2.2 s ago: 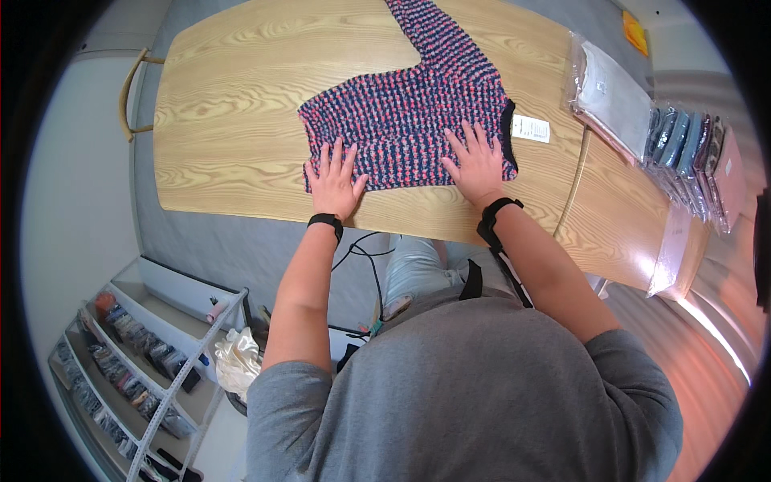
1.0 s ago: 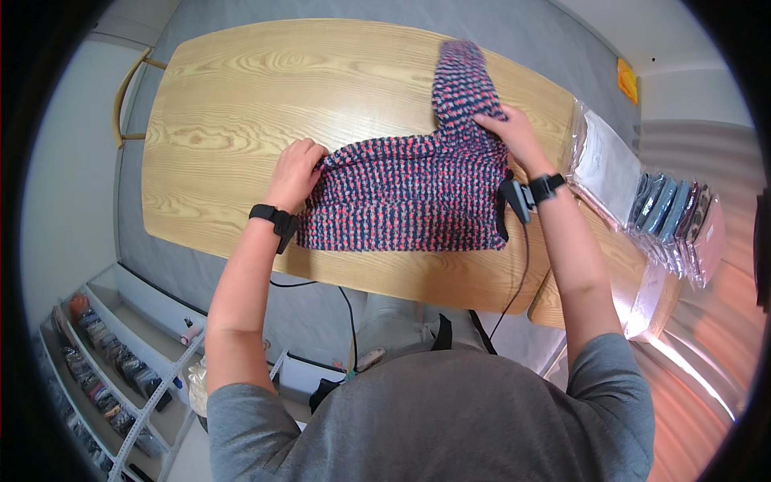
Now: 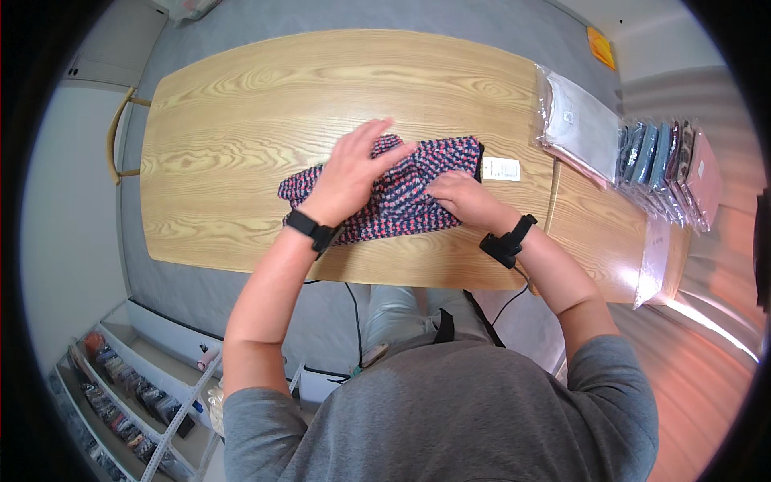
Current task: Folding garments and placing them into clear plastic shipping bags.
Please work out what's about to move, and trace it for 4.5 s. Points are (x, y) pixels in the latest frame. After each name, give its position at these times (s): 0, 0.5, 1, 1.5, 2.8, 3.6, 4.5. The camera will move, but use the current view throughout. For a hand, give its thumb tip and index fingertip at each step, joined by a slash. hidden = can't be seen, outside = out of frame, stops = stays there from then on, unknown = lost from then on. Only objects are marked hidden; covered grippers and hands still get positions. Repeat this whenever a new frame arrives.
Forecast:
left hand: (368, 166)/(405, 146) (382, 173)/(406, 159) (346, 242)/(350, 218) (317, 183)/(322, 174) (309, 194)/(313, 191) (301, 190)/(295, 191) (309, 210)/(305, 223)
right hand: (436, 201)/(427, 194) (477, 158)/(459, 142) (460, 171)/(439, 153) (425, 182)/(418, 165) (372, 184)/(363, 169) (443, 136)/(453, 135) (388, 188)/(385, 160)

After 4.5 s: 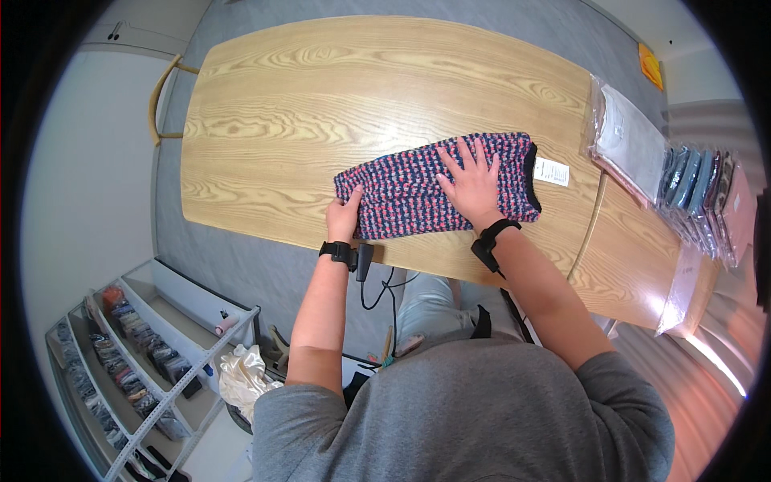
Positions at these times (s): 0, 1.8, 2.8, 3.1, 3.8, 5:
pink and navy knitted sweater: (434, 187) (480, 185) (483, 181) (488, 182) stops
left hand: (358, 188)/(351, 200) (479, 186)/(485, 172) (488, 205)/(504, 182) (492, 196)/(512, 177) (494, 144)/(483, 133) (462, 213)/(490, 156)
right hand: (441, 176)/(441, 148) (429, 200)/(432, 176) (514, 193)/(534, 186) (516, 199)/(536, 185) (533, 200)/(545, 193) (491, 185)/(502, 163)

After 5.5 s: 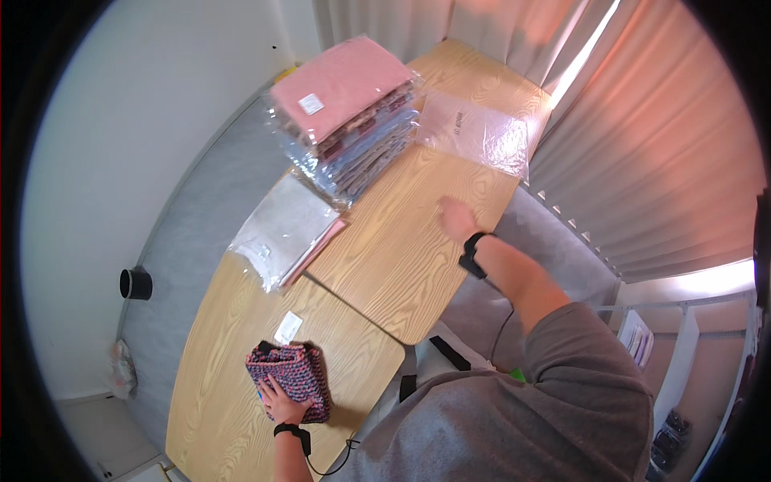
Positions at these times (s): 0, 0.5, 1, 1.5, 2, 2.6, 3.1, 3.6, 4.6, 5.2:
pink and navy knitted sweater: (292, 380) (288, 387) (296, 374) (314, 386) (293, 355) (299, 374) (331, 376) (327, 381) (319, 380) (323, 397)
clear plastic shipping bag: (475, 134) (476, 137) (449, 261) (224, 397) (244, 397) stops
left hand: (313, 401)/(267, 373) (307, 413)/(264, 383) (314, 396)/(271, 370) (317, 375)/(284, 358) (311, 368)/(285, 357) (325, 387)/(284, 364) (358, 397)/(323, 371) (358, 394)/(324, 369) (345, 412)/(334, 398) (303, 397)/(315, 389)
right hand: (443, 214)/(442, 207) (487, 167)/(487, 165) (438, 275)/(431, 272) (237, 444)/(234, 441) (251, 441)/(251, 437) (328, 367)/(336, 360) (350, 360)/(349, 359) (362, 385)/(337, 379) (357, 381)/(332, 385) (351, 405)/(333, 403)

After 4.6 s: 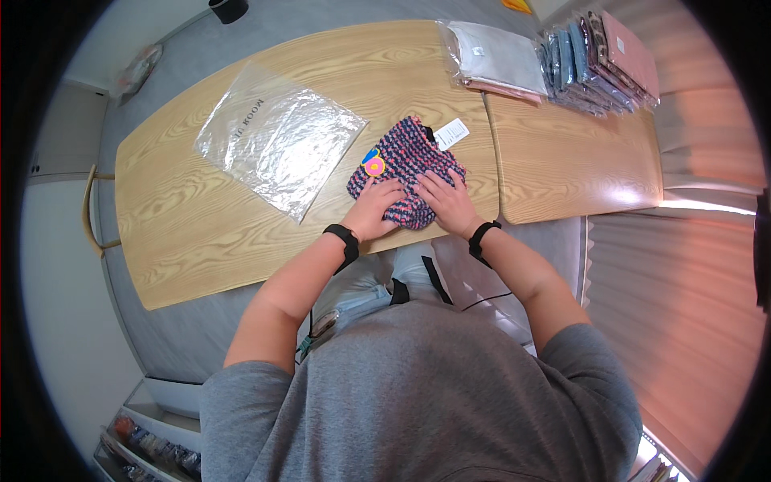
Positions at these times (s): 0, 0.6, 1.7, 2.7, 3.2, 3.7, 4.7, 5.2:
pink and navy knitted sweater: (406, 172) (396, 189) (399, 191) (416, 184) (402, 189) (410, 193) (407, 202) (399, 200)
left hand: (396, 221)/(405, 199) (373, 173)/(384, 178) (370, 218)/(386, 190) (328, 191)/(320, 184) (341, 179)/(326, 177) (346, 172)/(350, 155) (348, 177)/(346, 155) (316, 199)/(318, 176)
right hand: (433, 205)/(416, 187) (418, 218)/(410, 200) (412, 221)/(404, 208) (415, 195)/(418, 173) (403, 200)/(406, 177) (408, 203)/(410, 182) (405, 214)/(408, 193) (401, 218)/(409, 190)

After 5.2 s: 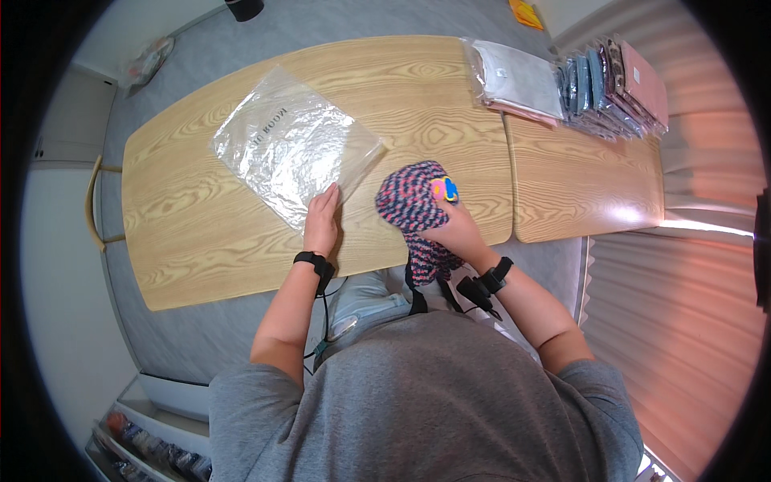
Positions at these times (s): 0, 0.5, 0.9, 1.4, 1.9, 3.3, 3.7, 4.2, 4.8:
pink and navy knitted sweater: (419, 217) (363, 218) (369, 210) (356, 185) (348, 189) (335, 174) (322, 165) (287, 149) (288, 166)
clear plastic shipping bag: (296, 145) (287, 144) (287, 149) (305, 158) (302, 148) (305, 138) (289, 141) (279, 142) (274, 154)
left hand: (334, 210)/(338, 187) (325, 212)/(320, 191) (321, 220)/(325, 187) (350, 234)/(369, 200) (332, 238)/(344, 210) (319, 216)/(320, 218) (321, 224)/(327, 227) (325, 228)/(332, 233) (336, 233)/(342, 238)
right hand: (420, 235)/(429, 208) (376, 236)/(370, 211) (373, 221)/(375, 193) (363, 191)/(361, 163) (379, 209)/(380, 188) (355, 202)/(335, 182) (341, 188)/(318, 180) (298, 185)/(283, 164) (313, 146)/(312, 148)

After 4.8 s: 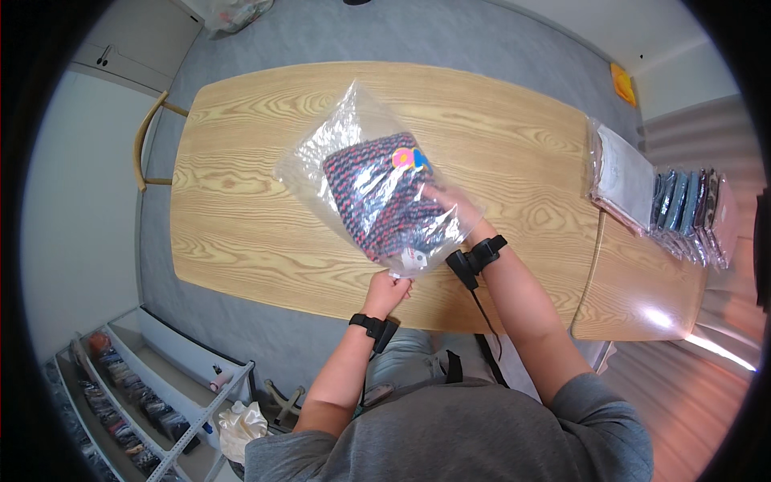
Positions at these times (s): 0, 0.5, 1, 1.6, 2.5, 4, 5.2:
pink and navy knitted sweater: (385, 196) (406, 212) (401, 211) (416, 188) (410, 186) (397, 177) (388, 182)
clear plastic shipping bag: (375, 178) (403, 205) (411, 214) (430, 219) (430, 228) (421, 221) (409, 228)
left hand: (407, 276)/(411, 283) (443, 306)/(444, 301) (449, 314)/(448, 308) (438, 337)/(441, 325) (425, 314)/(422, 321) (433, 317)/(427, 319) (364, 292)/(364, 293)
right hand: (422, 187)/(415, 184) (435, 226)/(426, 215) (423, 243)/(407, 234) (414, 231)/(402, 221) (422, 264)/(422, 247) (354, 196)/(344, 175) (474, 318)/(460, 311)

